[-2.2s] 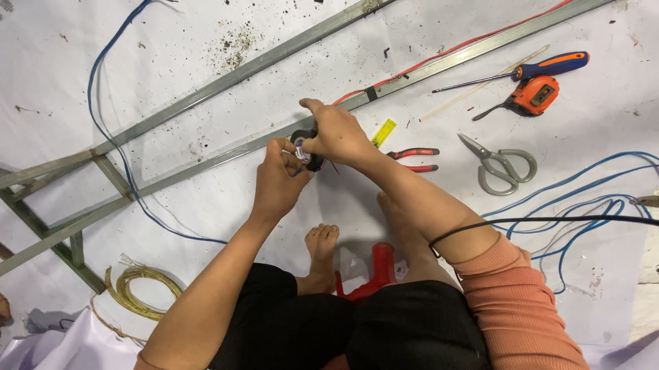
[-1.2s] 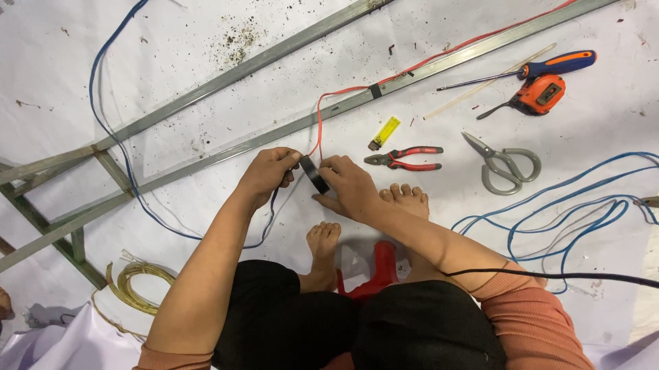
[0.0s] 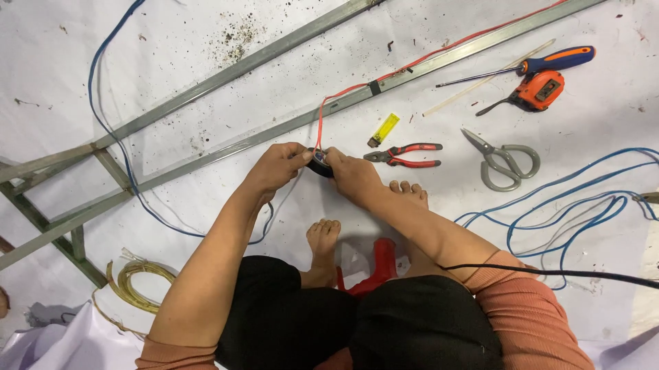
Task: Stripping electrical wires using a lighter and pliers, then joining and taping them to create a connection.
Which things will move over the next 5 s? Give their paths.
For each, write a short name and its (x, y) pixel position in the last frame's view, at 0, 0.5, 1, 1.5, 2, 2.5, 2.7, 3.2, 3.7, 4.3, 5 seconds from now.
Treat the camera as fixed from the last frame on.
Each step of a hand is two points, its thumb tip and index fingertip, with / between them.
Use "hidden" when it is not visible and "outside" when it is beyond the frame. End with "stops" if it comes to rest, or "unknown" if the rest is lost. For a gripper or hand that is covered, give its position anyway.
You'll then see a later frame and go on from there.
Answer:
black electrical tape roll: (321, 163) (296, 139) (304, 130) (306, 125) (298, 121) (302, 124) (308, 132) (308, 135) (354, 133) stops
grey metal scissors: (501, 160) (501, 160) (498, 155) (470, 163) (367, 156) (346, 134) (341, 135) (339, 143) (441, 137) (490, 163) (490, 163)
blue electrical wire: (137, 197) (139, 196) (138, 193) (140, 192) (142, 189) (140, 190) (140, 190) (140, 190) (141, 190) (152, 189) (149, 187)
red electrical wire: (328, 98) (318, 88) (320, 87) (319, 84) (320, 86) (322, 88) (322, 89) (322, 90) (321, 92) (334, 99) (349, 89)
left hand: (310, 155)/(313, 161) (297, 152)/(293, 144) (294, 143)/(295, 142) (291, 141)/(297, 133) (284, 139)/(294, 128) (291, 144)/(300, 131) (293, 144)/(299, 130) (293, 145)/(295, 133) (282, 140)/(284, 126) (287, 148)/(285, 127) (295, 149)/(294, 127)
right hand: (333, 177)/(334, 167) (406, 159)/(406, 154) (507, 172)/(511, 160) (479, 188)/(483, 151) (372, 196)/(366, 136) (361, 178)/(344, 112) (358, 175)/(339, 111) (347, 172)/(341, 126) (437, 153)/(452, 125) (367, 129)/(370, 131) (304, 126)/(309, 126)

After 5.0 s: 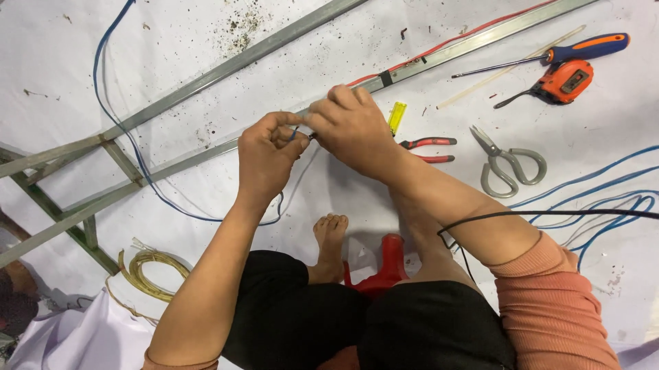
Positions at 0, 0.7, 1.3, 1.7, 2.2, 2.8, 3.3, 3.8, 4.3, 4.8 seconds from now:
blue electrical wire: (151, 184) (152, 188) (153, 186) (153, 186) (150, 184) (119, 198) (137, 188) (119, 187) (130, 185) (128, 183)
red electrical wire: (359, 81) (374, 79) (380, 77) (399, 69) (334, 84) (302, 98) (334, 102) (322, 97) (354, 81) (350, 81)
left hand: (302, 145)/(300, 122) (304, 145)/(303, 136) (306, 139)/(311, 141) (305, 139)/(309, 141) (284, 132)/(288, 121) (259, 120)/(264, 111) (291, 106)/(297, 96) (274, 97)/(287, 91) (303, 118)/(311, 111) (318, 116)/(315, 107)
right hand: (311, 121)/(316, 121) (310, 133)/(324, 134) (318, 129)/(326, 130) (333, 107)/(333, 129) (372, 102)/(368, 62) (374, 133)/(371, 124) (360, 114)/(352, 103) (321, 88)/(323, 87) (321, 115)/(319, 112) (320, 116)/(323, 118)

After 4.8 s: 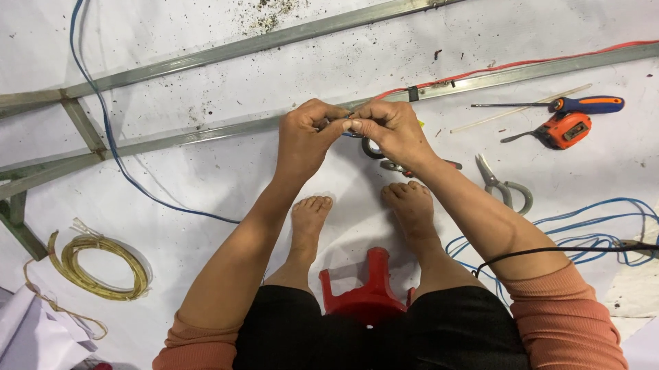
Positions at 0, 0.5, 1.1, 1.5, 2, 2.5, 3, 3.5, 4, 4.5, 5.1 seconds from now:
red-handled pliers: (402, 168) (402, 168) (402, 168) (402, 168) (401, 164) (412, 165) (418, 145) (398, 133) (391, 142) (401, 139) (391, 136)
red electrical wire: (389, 92) (359, 116) (372, 100) (360, 96) (360, 97) (356, 95) (357, 93) (357, 96) (356, 91) (355, 89) (356, 94)
left hand: (348, 121)/(346, 111) (351, 120)/(353, 122) (354, 145)/(359, 141) (359, 151)/(360, 144) (352, 142)/(354, 139) (347, 133)/(347, 132) (348, 140)/(349, 136) (351, 144)/(353, 141) (349, 142)/(348, 147) (349, 136)/(349, 137) (350, 137)/(353, 135)
right hand: (349, 121)/(350, 124) (358, 119)/(359, 102) (359, 134)/(369, 133) (361, 140)/(372, 152) (410, 165)/(420, 156) (433, 178)/(434, 176) (428, 172)/(432, 151) (422, 147)/(418, 136) (416, 168)/(410, 153) (420, 173)/(420, 148) (418, 152)/(414, 146)

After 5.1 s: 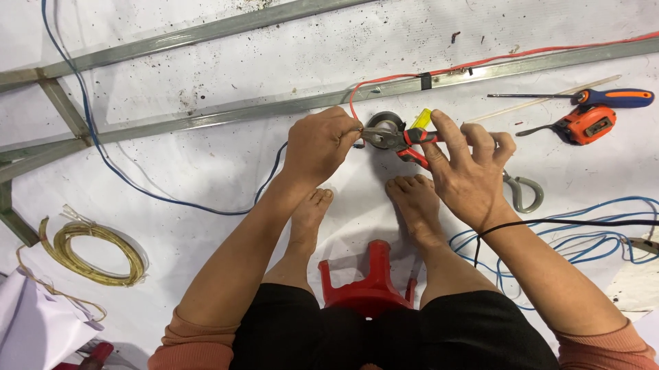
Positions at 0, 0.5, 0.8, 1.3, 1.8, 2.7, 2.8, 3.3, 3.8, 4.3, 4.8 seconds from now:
right hand: (430, 148)/(426, 142) (429, 148)/(429, 137) (429, 151)/(430, 137) (425, 154)/(429, 138) (427, 155)/(429, 138) (422, 166)/(420, 143) (410, 180)/(412, 159) (428, 174)/(429, 140) (432, 149)/(428, 139) (414, 182)/(415, 151) (441, 143)/(430, 135)

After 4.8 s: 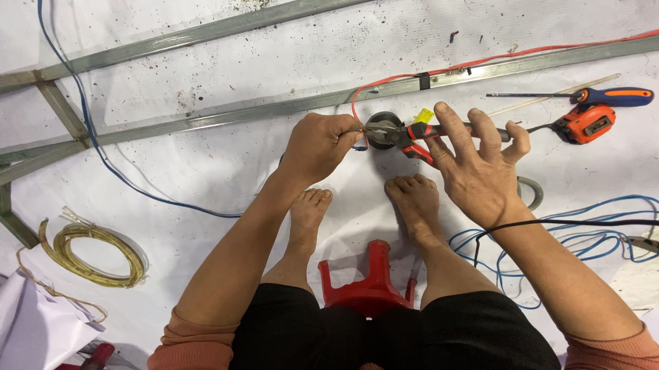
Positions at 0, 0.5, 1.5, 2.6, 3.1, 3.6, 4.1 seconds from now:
red-handled pliers: (412, 136) (409, 163) (413, 135) (411, 145) (407, 169) (417, 142) (412, 171)
red electrical wire: (366, 86) (365, 82) (366, 86) (367, 86) (364, 73) (368, 83) (366, 74)
left hand: (355, 131)/(361, 129) (358, 136)/(359, 138) (359, 135)/(370, 142) (366, 138)/(368, 133) (363, 134)/(362, 136) (368, 135)/(369, 132) (366, 136)/(366, 144)
right hand: (440, 144)/(430, 136) (408, 195)/(409, 189) (462, 136)/(439, 142) (418, 184)/(410, 148) (415, 201)/(409, 191) (444, 155)/(434, 139) (408, 211)/(408, 211)

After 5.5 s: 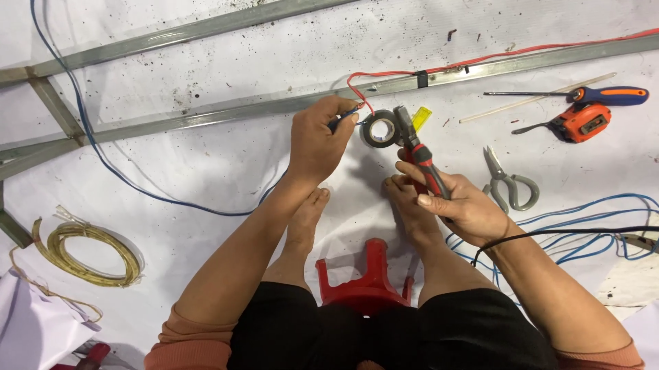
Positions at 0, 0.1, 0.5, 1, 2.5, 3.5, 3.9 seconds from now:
red-handled pliers: (420, 153) (420, 151) (414, 131) (412, 137) (416, 151) (400, 157) (419, 152)
left hand: (354, 111)/(357, 108) (359, 116)/(361, 112) (362, 119)/(368, 117) (358, 120)/(358, 128) (364, 125)/(365, 126) (360, 131)/(364, 131) (354, 126)/(356, 123)
right hand: (416, 196)/(397, 164) (413, 195)/(397, 173) (443, 143)/(439, 136) (441, 150)/(430, 138) (407, 194)/(411, 157) (386, 198)/(395, 164) (409, 198)/(410, 169)

